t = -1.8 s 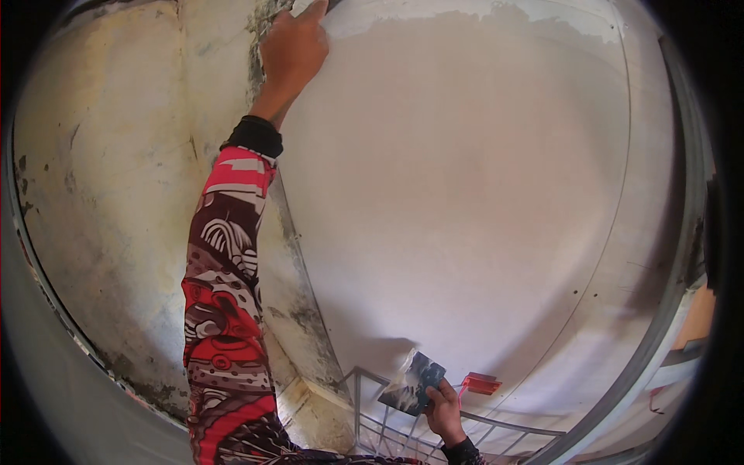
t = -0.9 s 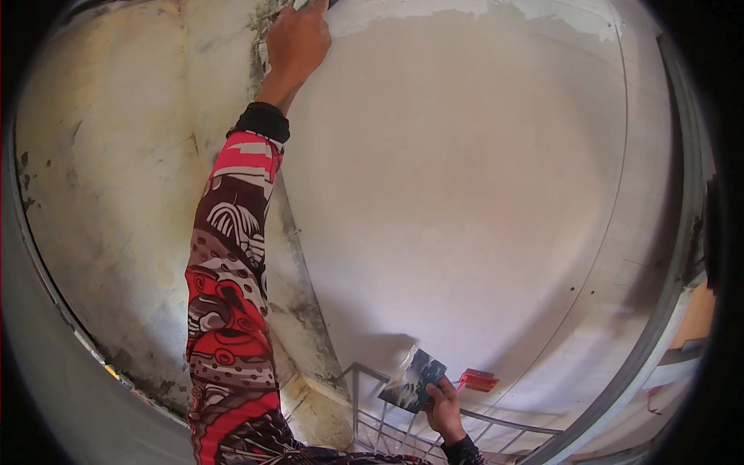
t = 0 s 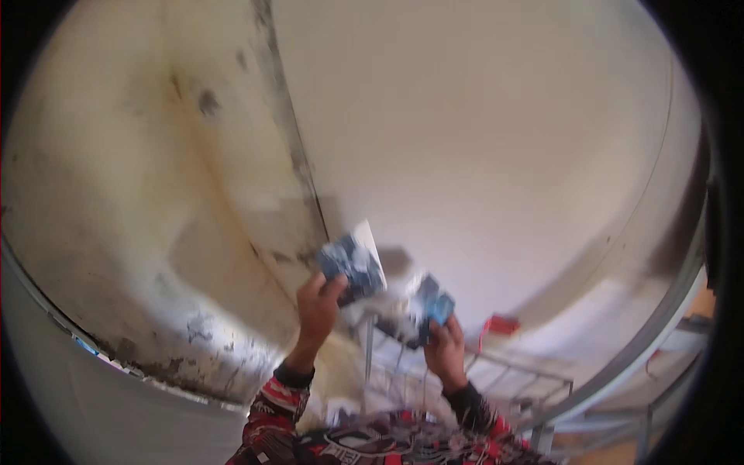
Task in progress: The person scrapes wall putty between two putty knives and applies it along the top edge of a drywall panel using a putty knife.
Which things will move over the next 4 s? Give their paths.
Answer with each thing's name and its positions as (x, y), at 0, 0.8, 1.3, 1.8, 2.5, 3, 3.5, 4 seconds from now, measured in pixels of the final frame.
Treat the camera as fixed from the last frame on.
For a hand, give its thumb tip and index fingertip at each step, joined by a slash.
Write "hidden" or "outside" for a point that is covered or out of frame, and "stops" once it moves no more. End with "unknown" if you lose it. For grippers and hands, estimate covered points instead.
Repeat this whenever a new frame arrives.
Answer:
dark metal putty knife blade: (351, 264) (338, 306) (354, 342) (342, 318) (337, 327) (360, 336) (332, 304) (355, 322)
blue metal putty knife blade: (416, 310) (390, 321) (389, 305) (394, 310) (402, 305) (396, 313) (410, 333) (401, 305)
left hand: (340, 275)/(339, 275) (327, 316)/(324, 305) (341, 357)/(340, 346) (325, 329)/(333, 316) (326, 334)/(333, 330) (348, 344)/(353, 339) (320, 318)/(324, 309) (334, 346)/(343, 331)
right hand: (434, 326)/(433, 308) (414, 327)/(406, 309) (399, 321)/(388, 302) (415, 319)/(411, 295) (417, 317)/(414, 301) (405, 333)/(403, 313) (424, 347)/(418, 331) (424, 320)/(421, 299)

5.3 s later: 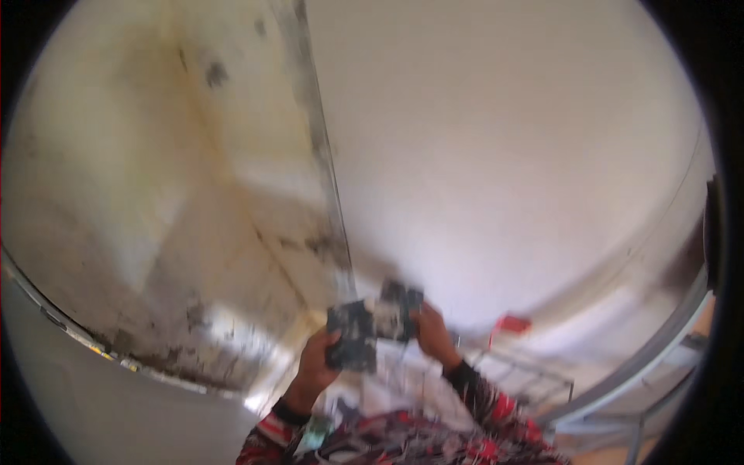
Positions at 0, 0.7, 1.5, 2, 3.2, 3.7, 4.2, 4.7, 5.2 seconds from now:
dark metal putty knife blade: (351, 336) hidden hidden outside hidden hidden hidden hidden hidden
right hand: (413, 325)/(408, 313) (425, 313)/(417, 296) (422, 317)/(415, 301) stops

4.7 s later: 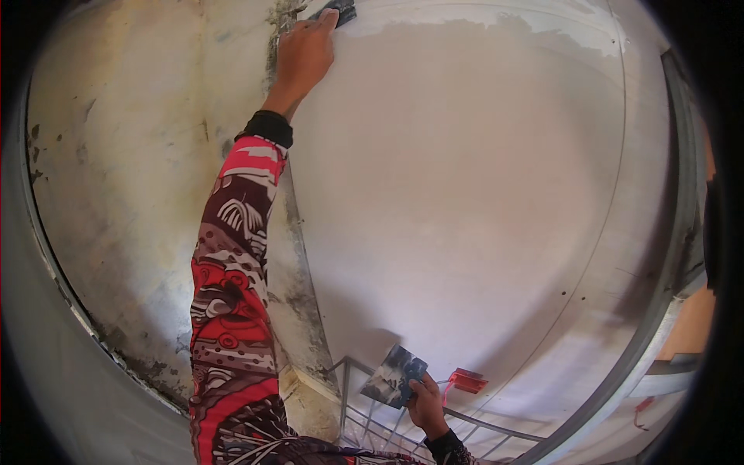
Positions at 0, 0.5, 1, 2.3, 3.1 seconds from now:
dark metal putty knife blade: (329, 12) (359, 13) (395, 17) (425, 48) (392, 54)
left hand: (325, 32)/(337, 12) outside (359, 12)/outside (390, 42)/(407, 28) (357, 55)/(378, 40)

